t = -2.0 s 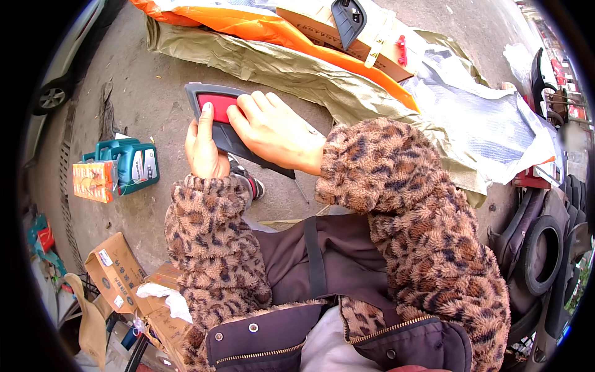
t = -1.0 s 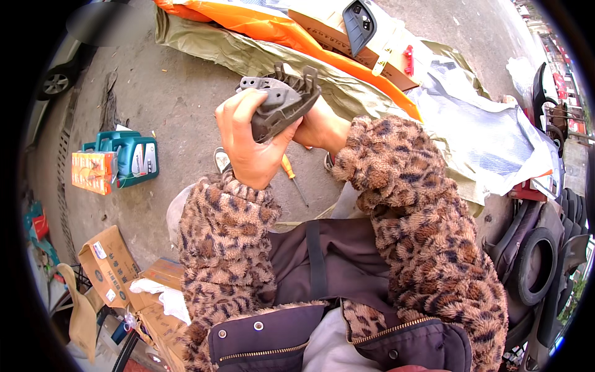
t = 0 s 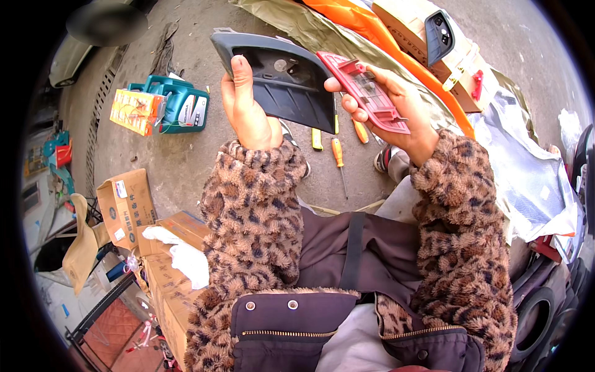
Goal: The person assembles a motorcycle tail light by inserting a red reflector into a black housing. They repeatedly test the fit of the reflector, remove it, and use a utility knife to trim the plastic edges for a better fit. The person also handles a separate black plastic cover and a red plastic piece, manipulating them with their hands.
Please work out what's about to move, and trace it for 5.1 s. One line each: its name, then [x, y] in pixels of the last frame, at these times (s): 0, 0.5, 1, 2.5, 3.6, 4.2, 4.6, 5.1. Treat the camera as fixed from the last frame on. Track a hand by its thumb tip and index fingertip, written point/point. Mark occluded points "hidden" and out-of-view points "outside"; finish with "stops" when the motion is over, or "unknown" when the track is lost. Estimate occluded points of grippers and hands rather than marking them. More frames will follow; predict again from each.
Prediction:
dusty dark grey plastic reflector housing: [284, 80] [286, 81] [287, 81] [297, 84] [305, 87] [304, 92] [313, 128] [312, 150]
red reflector with dirty grey back: [364, 92] [365, 88] [367, 87] [372, 76] [373, 75] [376, 76] [378, 86] [462, 80]
left hand: [233, 58]/[248, 54] [235, 59]/[251, 53] [236, 58]/[252, 53] [244, 61]/[263, 51] [249, 61]/[270, 55] [275, 84]/[275, 71] [302, 111]/[298, 108] [307, 132]/[302, 130]
right hand: [373, 64]/[334, 67] [377, 58]/[337, 61] [380, 56]/[340, 62] [375, 56]/[353, 45] [385, 49]/[355, 53] [388, 47]/[361, 56] [386, 55]/[371, 68] [472, 58]/[460, 59]

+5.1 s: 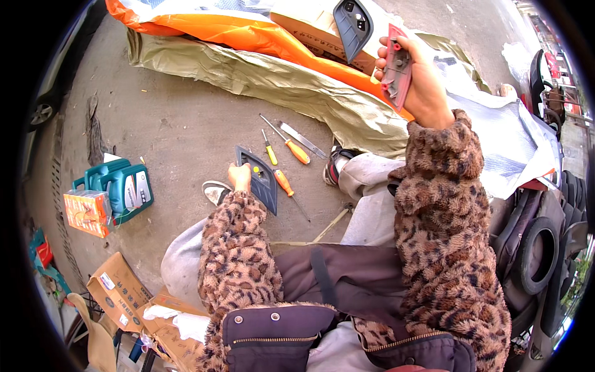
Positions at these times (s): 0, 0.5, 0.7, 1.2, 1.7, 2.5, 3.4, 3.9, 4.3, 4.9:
dusty dark grey plastic reflector housing: [260, 179] [246, 188] [249, 182] [246, 206] stops
red reflector with dirty grey back: [396, 69] [362, 65] [374, 54] [314, 45] [274, 186] [218, 192] [219, 191] [226, 177] [235, 170] [193, 161]
black plastic reflector housing with green sticker: [352, 27] [351, 27] [365, 24] outside [179, 193] [225, 206] [230, 204] [235, 193] [241, 191] [216, 180]
left hand: [249, 164]/[244, 163] [228, 169]/[207, 166] [228, 163]/[210, 159] [172, 65]/[204, 52] [95, 228]/[130, 144] [141, 173]/[213, 127] [143, 167]/[218, 131] [152, 165]/[217, 124] [167, 158]/[229, 124] [129, 188]/[184, 115]
right hand: [403, 40]/[389, 44] [348, 46]/[354, 53] [350, 47]/[358, 52] [298, 28]/[297, 38] [249, 168]/[245, 173] [265, 210]/[220, 213] [264, 238]/[215, 182] [251, 207]/[218, 155] [246, 194]/[232, 144] [240, 180]/[239, 170]

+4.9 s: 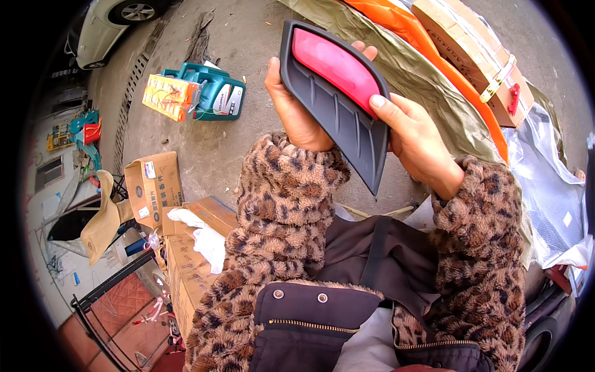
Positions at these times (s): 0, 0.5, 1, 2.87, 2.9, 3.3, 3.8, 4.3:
black plastic reflector housing with green sticker: [338, 100] [350, 84] [342, 79] [344, 85] [345, 85] [338, 84] [332, 84] [331, 84]
left hand: [270, 58]/[344, 35] [317, 53]/[324, 41] [304, 51]/[313, 38] [321, 77]/[336, 63] [328, 79]/[337, 65] [322, 80]/[330, 66] [311, 72]/[322, 62] [297, 65]/[321, 58]
right hand: [372, 99]/[364, 101] [389, 88]/[386, 76] [392, 88]/[394, 65] [407, 112]/[399, 101] [405, 113]/[395, 101] [399, 110]/[382, 95] [397, 116]/[375, 101] [395, 115]/[372, 96]

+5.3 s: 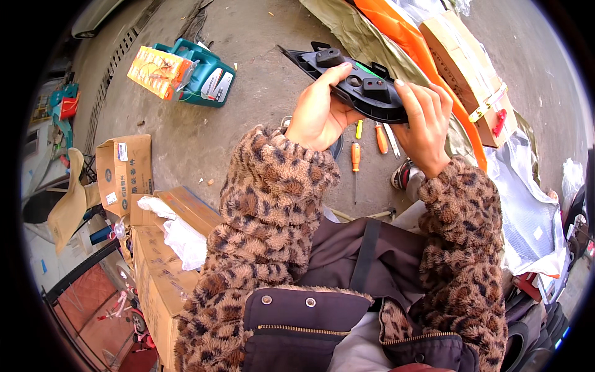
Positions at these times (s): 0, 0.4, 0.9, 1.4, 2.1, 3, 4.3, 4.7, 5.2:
red reflector with dirty grey back: hidden [382, 58] [366, 72] [367, 76] [372, 72] [371, 66] [376, 63] hidden hidden
black plastic reflector housing with green sticker: [351, 84] [383, 76] [367, 92] [372, 97] [379, 98] [375, 88] [385, 87] [354, 79] [352, 74]
left hand: [340, 62]/[363, 69] [318, 41]/[314, 44] [353, 55]/[337, 46] [348, 66]/[347, 57] [353, 71]/[348, 51] [349, 62]/[336, 41] [338, 48]/[353, 48] [323, 42]/[349, 39] [336, 64]/[344, 20]
right hand: [396, 114]/[399, 82] [416, 85]/[407, 76] [397, 97]/[389, 91] [404, 91]/[389, 96] [411, 94]/[398, 94] [420, 91]/[408, 87] [423, 90]/[408, 76] [389, 130]/[369, 104] [387, 132]/[370, 109]

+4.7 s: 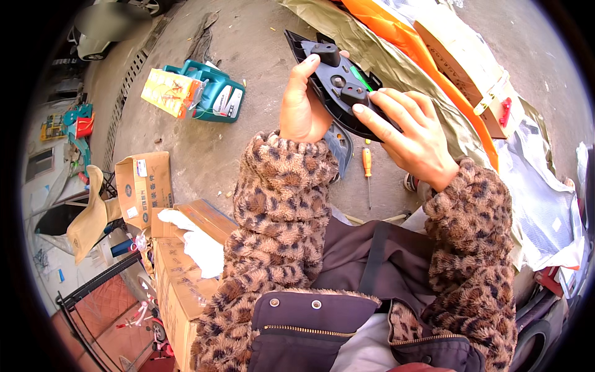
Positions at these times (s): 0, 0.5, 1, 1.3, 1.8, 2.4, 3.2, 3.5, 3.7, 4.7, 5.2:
red reflector with dirty grey back: hidden hidden hidden hidden hidden hidden [364, 81] [358, 101] [354, 99] [371, 66] [355, 74]
black plastic reflector housing with green sticker: [340, 86] [333, 82] [339, 85] [352, 89] [368, 85] [386, 76] [435, 82] [439, 61] [462, 64] [480, 58] [480, 58]
glossy all-red reflector: [505, 112] [505, 112] [505, 112] [505, 112] [505, 112] [505, 112] [505, 112] [505, 112] [505, 112] [493, 55] [435, 82]
left hand: [305, 55]/[332, 47] [318, 74]/[322, 29] [330, 77]/[325, 35] [340, 79]/[342, 51] [360, 86]/[358, 68] [312, 54]/[362, 51] [352, 75]/[358, 52] [354, 91]/[358, 76] [352, 86]/[355, 72] [345, 46]/[375, 40] [358, 55]/[353, 35]
right hand: [383, 131]/[356, 108] [381, 133]/[357, 113] [369, 139]/[394, 73] [366, 132]/[397, 71] [379, 109]/[397, 68] [395, 88]/[401, 64] [426, 77]/[405, 85] [435, 62]/[431, 64] [461, 69]/[460, 75] [485, 57]/[487, 58] [443, 81]/[416, 86]

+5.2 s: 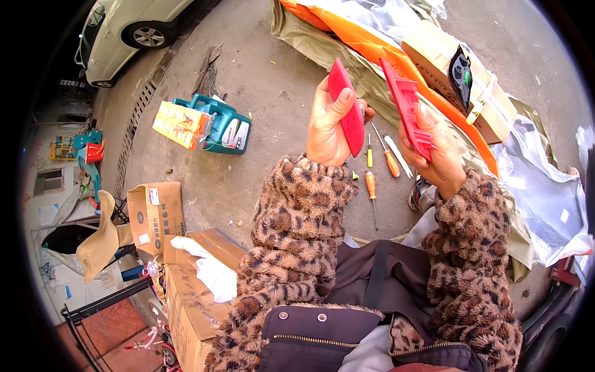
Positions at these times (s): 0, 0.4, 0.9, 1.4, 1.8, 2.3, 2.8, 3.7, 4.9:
red reflector with dirty grey back: [347, 106] [356, 108] [359, 107] [358, 128] [351, 133] [344, 133] [341, 132] [346, 129] [353, 133]
glossy all-red reflector: [407, 107] [402, 100] [401, 111] [406, 110] [401, 113] [399, 112] [404, 113] [420, 112] [424, 111]
left hand: [347, 89]/[343, 71] [363, 107]/[343, 68] [364, 106]/[352, 72] [363, 105]/[364, 78] [345, 96]/[365, 85] [349, 98]/[353, 83] [344, 100]/[346, 82] [344, 102]/[348, 84] [357, 106]/[360, 90]
right hand: [422, 102]/[400, 110] [412, 108]/[400, 87] [428, 110]/[426, 94] [435, 108]/[435, 91] [424, 110]/[432, 88] [424, 111]/[432, 89] [428, 114]/[447, 84] [434, 121]/[467, 81] [445, 110]/[466, 84]

